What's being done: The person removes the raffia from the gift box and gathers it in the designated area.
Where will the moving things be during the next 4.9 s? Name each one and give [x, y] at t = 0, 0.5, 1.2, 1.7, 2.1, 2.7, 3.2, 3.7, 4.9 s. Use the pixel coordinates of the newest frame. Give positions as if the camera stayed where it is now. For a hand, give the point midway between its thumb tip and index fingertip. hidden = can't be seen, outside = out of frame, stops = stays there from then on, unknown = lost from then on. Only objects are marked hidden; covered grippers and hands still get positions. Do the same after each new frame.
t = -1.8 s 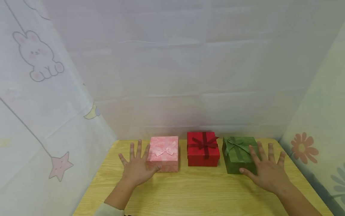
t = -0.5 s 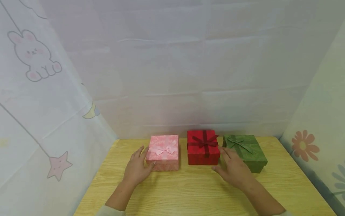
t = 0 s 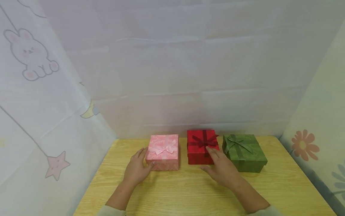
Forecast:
right hand: [199, 157] [187, 157] [176, 159] [173, 157] [172, 156] [173, 155] [173, 152] [174, 151] [176, 146]

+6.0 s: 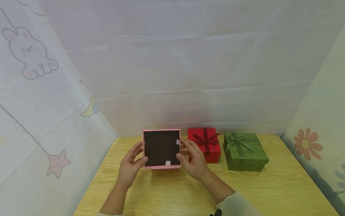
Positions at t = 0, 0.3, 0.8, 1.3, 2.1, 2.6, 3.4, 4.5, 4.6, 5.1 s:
pink gift box lid: [162, 149] [162, 150] [158, 150] [154, 152] [144, 155] [138, 157] [128, 162] [130, 172] stops
left hand: [139, 151] [139, 153] [138, 156] [135, 158] [125, 162] [118, 165] [109, 170] [112, 176] stops
right hand: [174, 147] [173, 149] [169, 154] [164, 159] [156, 163] [149, 165] [139, 170] [139, 178] stops

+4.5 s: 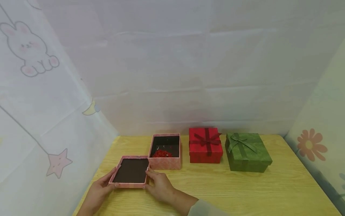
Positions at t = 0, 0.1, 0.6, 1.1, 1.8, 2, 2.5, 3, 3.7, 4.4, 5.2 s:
pink gift box lid: [131, 172] [131, 171] [132, 169] [133, 165] [135, 159] stops
left hand: [113, 175] [113, 175] [114, 174] [117, 169] [118, 164] [118, 164] [118, 162] [122, 159] [132, 155] [140, 153] [146, 151]
right hand: [140, 178] [140, 179] [140, 178] [142, 175] [140, 176] [140, 176] [143, 174] [146, 170] [149, 162] [155, 152] [157, 148]

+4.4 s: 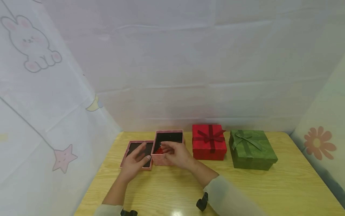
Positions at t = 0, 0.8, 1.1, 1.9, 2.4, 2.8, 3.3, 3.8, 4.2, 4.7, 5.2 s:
bunch of red raffia: [161, 151] [161, 151] [161, 151] [161, 149] [161, 149] [161, 149] [161, 149] [160, 148] [161, 146] [166, 144] [171, 144]
left hand: [143, 150] [149, 148] stops

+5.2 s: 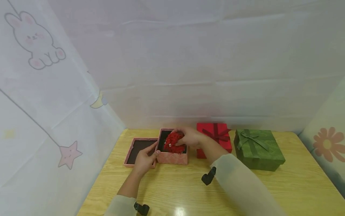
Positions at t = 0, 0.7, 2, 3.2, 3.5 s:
bunch of red raffia: [175, 143] [185, 145] [211, 151] [233, 158] [241, 161]
right hand: [169, 141] [178, 142] [205, 146] [228, 152] [236, 156]

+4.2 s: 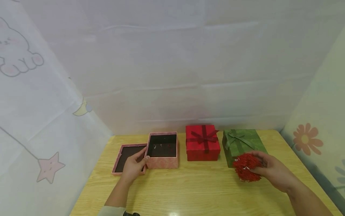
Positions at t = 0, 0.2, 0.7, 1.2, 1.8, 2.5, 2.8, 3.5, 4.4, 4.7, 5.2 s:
bunch of red raffia: [247, 167] [251, 168] [261, 172] [271, 173] [279, 171] [278, 167] stops
left hand: [144, 152] [144, 152] [144, 152] [144, 152] [144, 152] [144, 152] [144, 152] [145, 150] [156, 148] [160, 148] [167, 147]
right hand: [244, 160] [247, 161] [258, 165] [267, 168] [277, 165] [275, 160] [273, 159] [275, 158] [260, 146] [248, 143] [230, 142]

